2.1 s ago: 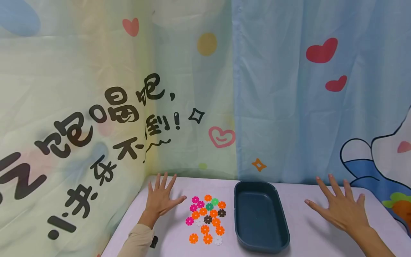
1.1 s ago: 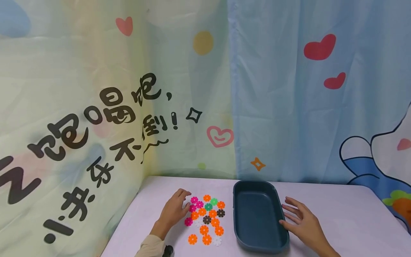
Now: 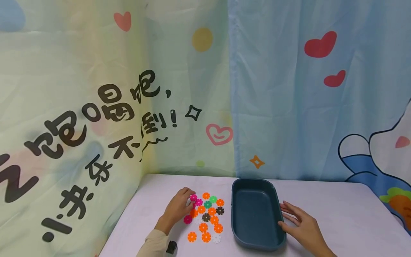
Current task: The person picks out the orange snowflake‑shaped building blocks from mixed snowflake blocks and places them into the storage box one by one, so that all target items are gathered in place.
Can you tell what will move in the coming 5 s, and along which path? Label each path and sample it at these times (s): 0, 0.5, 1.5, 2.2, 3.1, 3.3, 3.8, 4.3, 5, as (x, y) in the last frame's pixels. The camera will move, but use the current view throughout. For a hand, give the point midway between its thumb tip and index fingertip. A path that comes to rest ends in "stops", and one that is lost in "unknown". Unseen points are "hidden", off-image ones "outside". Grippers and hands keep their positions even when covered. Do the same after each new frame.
orange snowflake block: (206, 196) (206, 196) (206, 196) (205, 195) (206, 196) (206, 195) (213, 190) (229, 182) (253, 180)
left hand: (200, 197) (207, 194) (212, 192) (212, 193) (212, 195) (212, 195) (218, 189) (234, 183) (256, 180)

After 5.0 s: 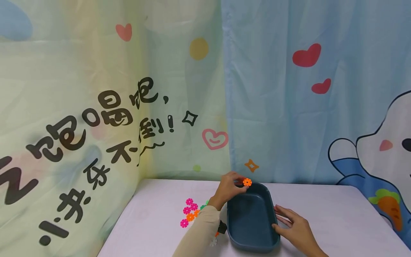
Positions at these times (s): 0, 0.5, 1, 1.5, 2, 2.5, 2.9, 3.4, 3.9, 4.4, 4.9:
orange snowflake block: (247, 182) (250, 176) (257, 182) (257, 191) (257, 197) (257, 202) (258, 204) (257, 204) (256, 205) (256, 211) (254, 210)
dark blue storage box: (253, 217) (253, 217) (253, 217) (253, 217) (253, 217) (253, 217) (253, 217) (252, 222) (250, 226) stops
left hand: (251, 182) (253, 176) (261, 182) (260, 190) (260, 196) (260, 201) (260, 203) stops
right hand: (276, 210) (276, 211) (277, 211) (276, 213) (276, 216) (275, 216) (275, 219) (276, 221) (274, 224) stops

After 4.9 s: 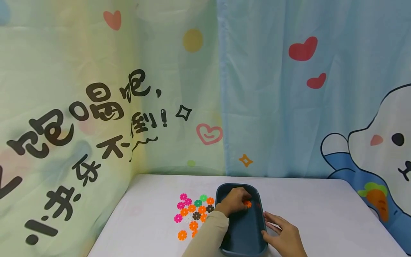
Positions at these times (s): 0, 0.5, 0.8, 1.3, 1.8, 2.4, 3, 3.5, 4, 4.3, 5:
left hand: (253, 200) (252, 198) (250, 196) (249, 198) (250, 198) (243, 184) (220, 181) (215, 196) (215, 197) (216, 198) (218, 200)

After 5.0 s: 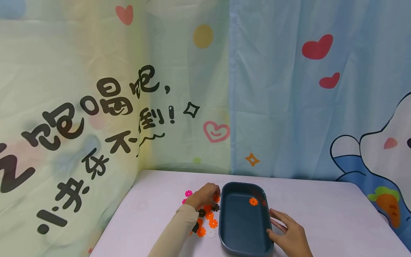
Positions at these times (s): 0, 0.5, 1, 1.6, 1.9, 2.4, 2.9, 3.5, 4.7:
orange snowflake block: (216, 198) (216, 197) (215, 196) (215, 183) (221, 179) (233, 173) (247, 179) (253, 191) (254, 208)
left hand: (223, 198) (222, 197) (220, 195) (221, 182) (226, 179) (238, 173) (251, 178) (256, 190) (257, 206)

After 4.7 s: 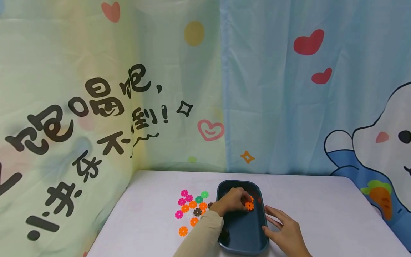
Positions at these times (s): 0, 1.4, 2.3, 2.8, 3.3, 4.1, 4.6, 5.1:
left hand: (253, 203) (253, 205) (251, 200) (251, 196) (243, 181) (212, 193) (210, 202) (209, 202)

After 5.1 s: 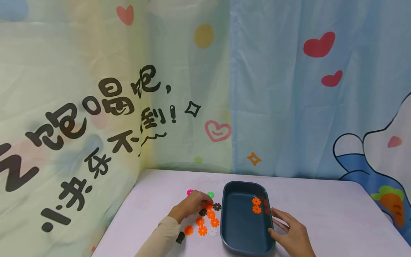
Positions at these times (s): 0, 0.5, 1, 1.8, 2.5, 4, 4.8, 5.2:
orange snowflake block: (209, 206) (210, 206) (210, 205) (209, 204) (210, 203) (234, 198) (251, 205) (256, 208)
left hand: (215, 203) (217, 202) (218, 203) (218, 202) (218, 202) (239, 195) (256, 201) (262, 204)

